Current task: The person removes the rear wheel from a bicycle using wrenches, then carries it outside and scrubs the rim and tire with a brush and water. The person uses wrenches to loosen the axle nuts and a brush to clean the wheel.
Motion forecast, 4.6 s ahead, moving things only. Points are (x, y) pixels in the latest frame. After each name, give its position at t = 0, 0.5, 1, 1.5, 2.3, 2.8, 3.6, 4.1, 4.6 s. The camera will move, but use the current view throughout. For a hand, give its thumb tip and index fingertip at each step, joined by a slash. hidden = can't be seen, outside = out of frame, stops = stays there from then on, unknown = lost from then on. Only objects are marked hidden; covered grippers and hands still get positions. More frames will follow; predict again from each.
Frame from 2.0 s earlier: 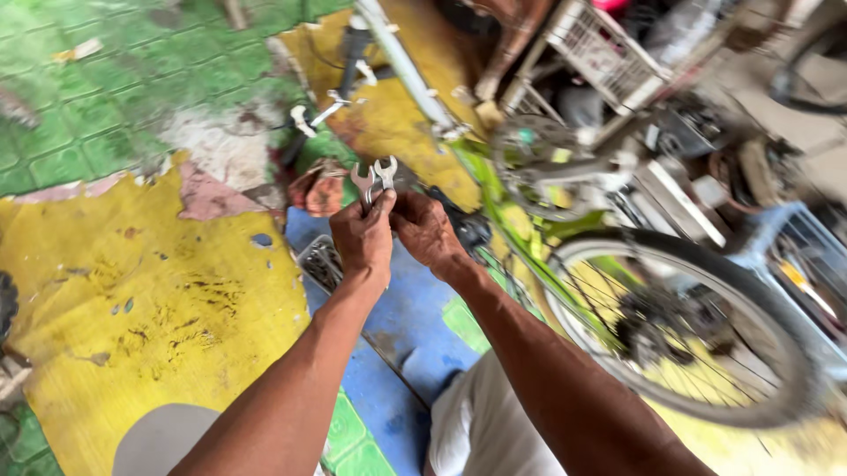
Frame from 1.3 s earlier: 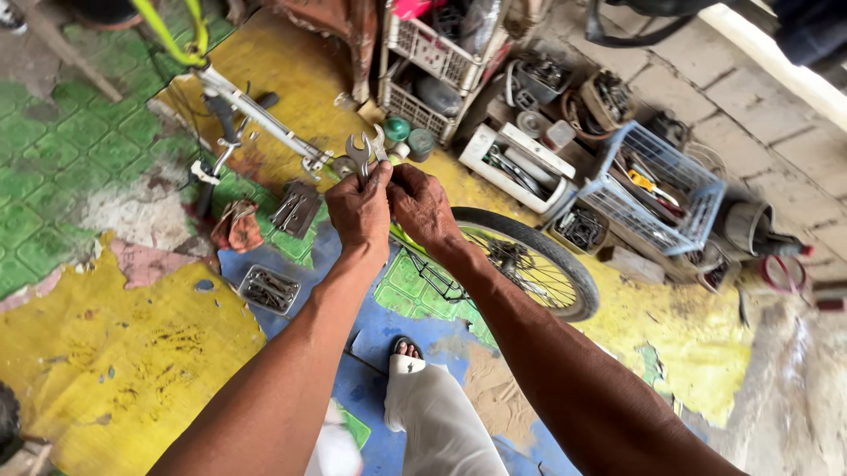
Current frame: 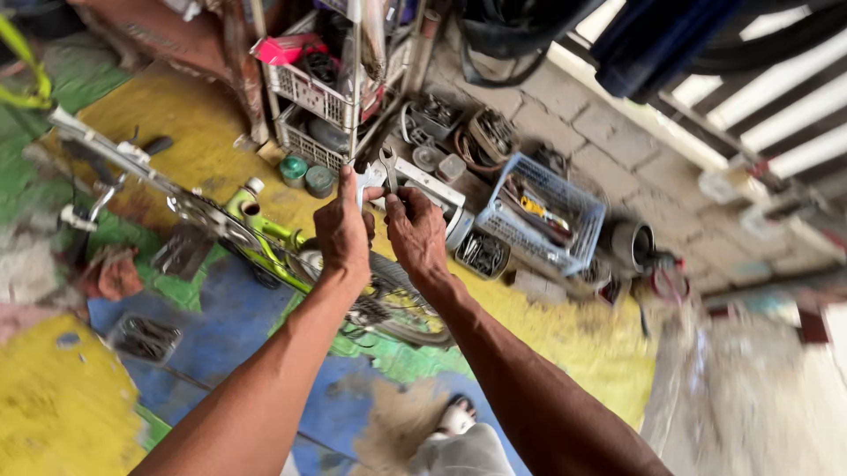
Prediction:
silver combination wrench: (361, 201) (407, 198) (402, 198) (440, 246) (391, 339) (369, 355) (347, 338) (351, 342) (392, 361)
short dark open-end wrench: (392, 180) (418, 174) (410, 181) (438, 199) (423, 264) hidden hidden hidden hidden
left hand: (340, 167)/(384, 192) (378, 180)/(410, 182) (389, 182)/(395, 183) (424, 234)/(421, 227) (373, 339)/(381, 324) (362, 355)/(369, 346) (346, 341)/(348, 333) (349, 341)/(354, 335) (378, 348)/(376, 347)
right hand: (393, 197)/(391, 200) (431, 189)/(424, 180) (425, 189)/(414, 189) (457, 207)/(439, 211) (436, 270)/(425, 272) (402, 293)/(396, 296) (385, 266)/(380, 273) (384, 271)/(379, 272) (389, 274)/(382, 280)

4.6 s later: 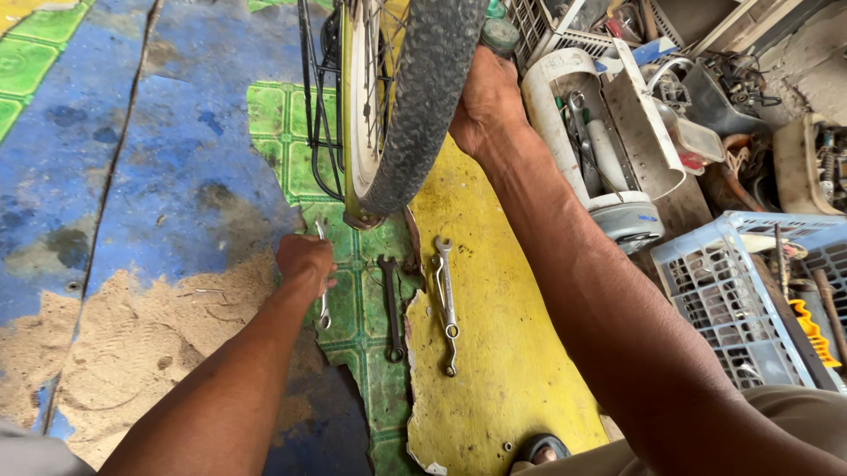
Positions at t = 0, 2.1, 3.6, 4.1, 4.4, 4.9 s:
long dark combination wrench: (390, 308) (416, 303) hidden hidden hidden hidden
left hand: (328, 238)/(331, 239) (395, 314)/(405, 313) (320, 1)/(322, 25) outside/(299, 9) outside/(302, 8) outside/(303, 14)
right hand: (449, 29)/(428, 35) (454, 7)/(438, 16) (469, 43)/(471, 65) (483, 36)/(479, 57) (467, 41)/(469, 57) (459, 39)/(465, 64)

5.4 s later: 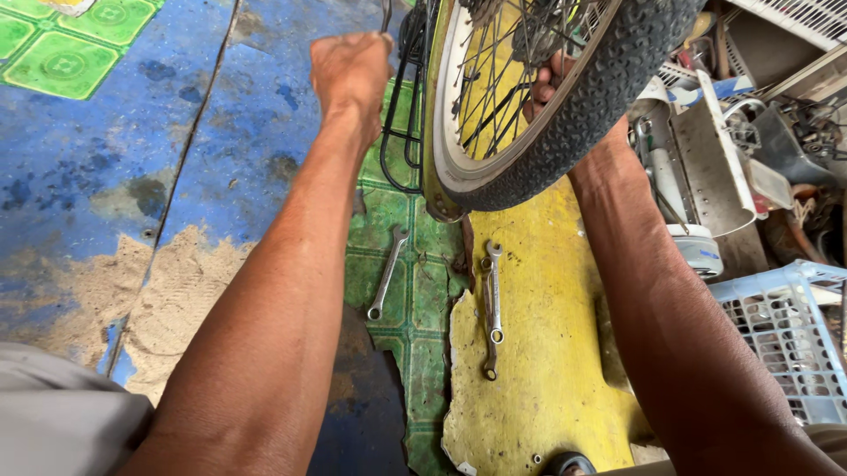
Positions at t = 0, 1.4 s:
long dark combination wrench: (385, 19) (357, 296)
left hand: (382, 47)/(381, 48) (361, 261)/(350, 254)
right hand: (561, 55)/(562, 74) (533, 147)/(523, 161)

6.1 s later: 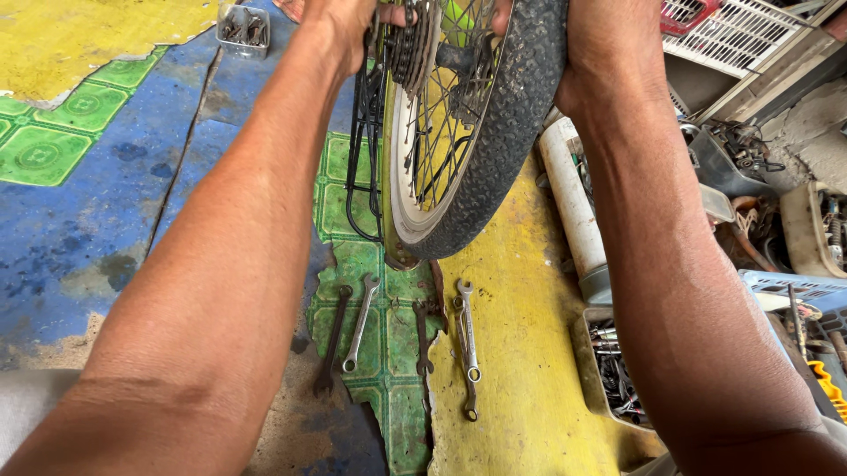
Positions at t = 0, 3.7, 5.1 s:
left hand: outside/(389, 1) (364, 59)/(341, 32) (359, 24)/outside

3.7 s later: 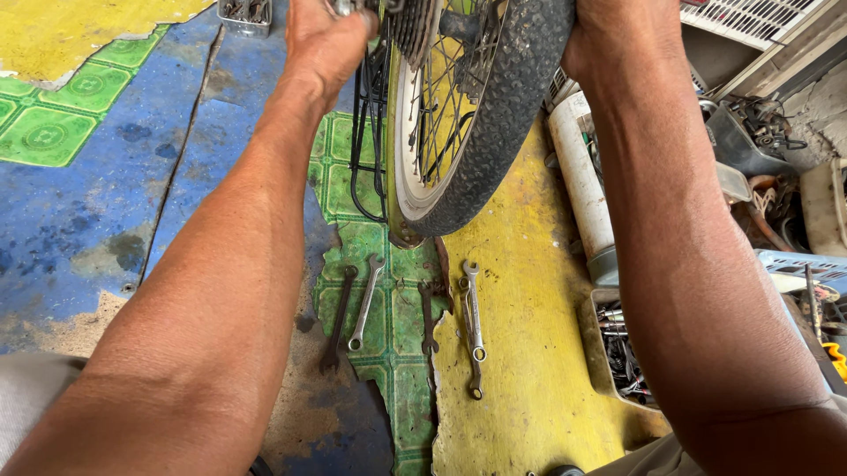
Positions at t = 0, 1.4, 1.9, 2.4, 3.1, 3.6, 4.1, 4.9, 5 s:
left hand: (372, 23)/outside outside outside (370, 2)/outside unknown

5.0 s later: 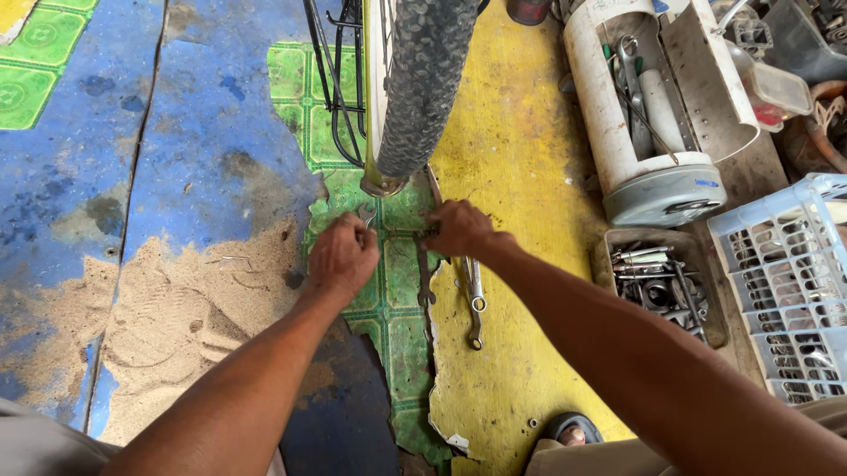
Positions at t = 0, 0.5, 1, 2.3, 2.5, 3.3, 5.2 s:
short dark open-end wrench: (423, 270) (425, 278) (460, 170) hidden hidden hidden hidden
left hand: (368, 231)/(361, 234) (404, 244)/(392, 245) (465, 187)/(474, 196) (452, 51)/(455, 48) (453, 45)/(459, 47) (452, 29)/(460, 24) (450, 7)/(449, 15)
right hand: (421, 248)/(427, 233) (410, 251)/(424, 236) (448, 127)/(450, 128) (462, 6)/(453, 10) (466, 0)/outside (460, 4)/outside unknown

